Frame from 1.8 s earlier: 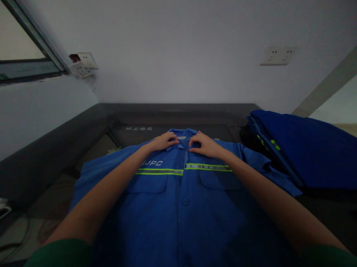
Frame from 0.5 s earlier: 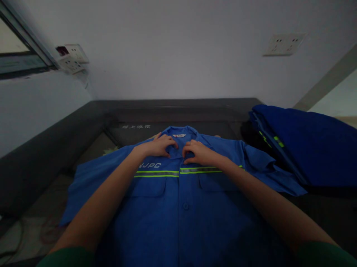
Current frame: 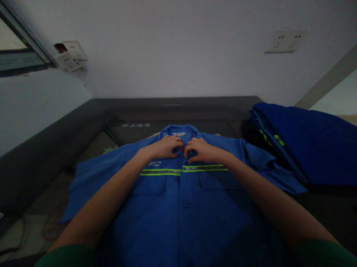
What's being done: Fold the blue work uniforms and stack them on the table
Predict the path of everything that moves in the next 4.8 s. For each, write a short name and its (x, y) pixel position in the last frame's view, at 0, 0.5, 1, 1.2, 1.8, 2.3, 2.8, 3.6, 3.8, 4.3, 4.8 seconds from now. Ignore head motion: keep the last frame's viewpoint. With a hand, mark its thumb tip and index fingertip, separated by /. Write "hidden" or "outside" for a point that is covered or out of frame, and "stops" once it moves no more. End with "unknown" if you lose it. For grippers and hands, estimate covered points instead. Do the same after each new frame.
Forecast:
left hand: (177, 155)/(182, 153) (176, 159)/(180, 154) (164, 134)/(168, 133) (162, 131)/(160, 130) (160, 135)/(162, 135) (166, 135)/(163, 127) (163, 129)/(162, 127) (169, 127)/(171, 125) (179, 130)/(178, 127) (178, 126)/(181, 126) (198, 135)/(196, 136)
right hand: (188, 163)/(186, 159) (182, 160)/(183, 157) (181, 157)/(183, 154) (192, 131)/(192, 131) (190, 126)/(186, 123) (168, 125)/(167, 125) (171, 126)/(169, 125) (196, 128)/(196, 124) (196, 128)/(195, 125) (195, 126)/(193, 124) (199, 126)/(196, 125)

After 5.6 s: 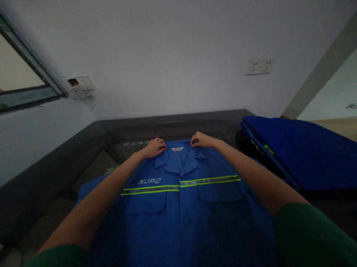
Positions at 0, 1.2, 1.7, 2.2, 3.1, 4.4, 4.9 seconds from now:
left hand: (164, 149)/(167, 150) (167, 148)/(164, 148) (168, 147)/(164, 141) (176, 166)/(168, 152) unknown
right hand: (193, 147)/(191, 147) (192, 147)/(192, 137) (189, 150)/(190, 141) (181, 171)/(188, 155) (178, 174)/(179, 160) (161, 159)/(160, 150) (179, 156)/(175, 146)

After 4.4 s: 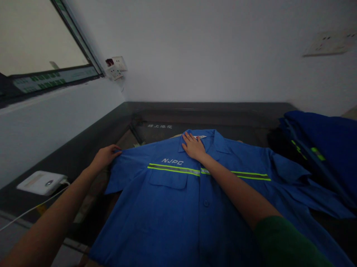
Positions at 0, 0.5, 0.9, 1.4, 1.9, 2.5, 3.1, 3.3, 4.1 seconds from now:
blue short-sleeved work shirt with reflective stripes: (203, 203) (201, 201) (197, 200) (196, 197) (196, 199) (198, 200) (193, 182) (193, 175) (192, 174)
left hand: (119, 152)/(118, 149) (163, 151)/(163, 141) (230, 149)/(233, 141) (243, 152)/(242, 142) (232, 140)/(234, 130) (170, 137)/(169, 137) (173, 129)/(170, 128) (173, 125)/(171, 125) (140, 142)/(140, 136)
right hand: (183, 144)/(182, 135) (203, 143)/(200, 133) (282, 171)/(296, 153) (334, 158)/(324, 148) (278, 152)/(271, 149) (225, 140)/(226, 138) (220, 129)/(220, 128) (219, 126)/(218, 125) (264, 148)/(268, 142)

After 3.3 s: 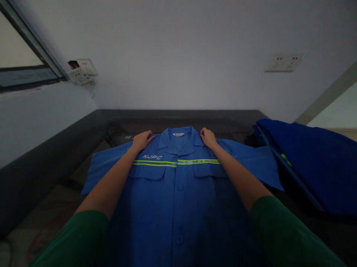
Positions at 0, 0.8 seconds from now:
left hand: (154, 137)/(152, 137) (113, 159)/(114, 152)
right hand: (201, 135)/(201, 134) (243, 156)/(246, 149)

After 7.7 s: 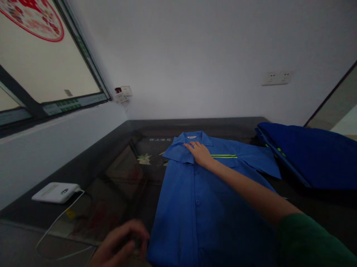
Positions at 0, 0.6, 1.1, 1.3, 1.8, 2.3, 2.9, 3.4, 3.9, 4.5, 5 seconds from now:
blue short-sleeved work shirt with reflective stripes: (205, 196) (204, 181) stops
left hand: (136, 244)/(144, 244) (179, 139)/(183, 137) (182, 138)/(181, 141) (181, 140)/(180, 141) (185, 139)/(185, 140) (178, 136)/(181, 132) (184, 146)/(181, 140) (185, 158)/(190, 156) (185, 158)/(187, 158) (187, 163)/(189, 162) (189, 164)/(189, 163)
right hand: (193, 152)/(184, 145) (189, 156)/(185, 156) (208, 157)/(209, 152) (207, 161)/(211, 148) (210, 169)/(204, 162) (211, 172)/(205, 168) (196, 169)/(190, 161) (190, 162)/(188, 159) (189, 160)/(185, 159) (191, 164)/(190, 166) (195, 173)/(193, 173)

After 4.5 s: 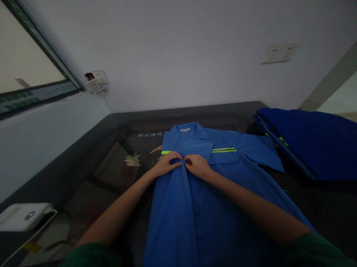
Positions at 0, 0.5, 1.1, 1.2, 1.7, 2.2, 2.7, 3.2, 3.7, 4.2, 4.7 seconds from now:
left hand: (182, 164)/(183, 161) (184, 164)/(183, 162) (186, 167)/(188, 154) (186, 166)/(188, 153) (178, 142)/(175, 136) (175, 133)/(168, 130) (167, 133)/(169, 129) (168, 131)/(169, 134) (168, 132)/(168, 134) (171, 137)/(172, 132) (176, 141)/(171, 135)
right hand: (186, 163)/(185, 165) (191, 174)/(189, 173) (197, 170)/(191, 168) (193, 170)/(187, 167) (189, 178)/(185, 172) (190, 178)/(184, 173) (191, 168)/(183, 166) (183, 161)/(179, 160) (181, 162)/(178, 161) (179, 167)/(179, 162) (182, 179)/(179, 167)

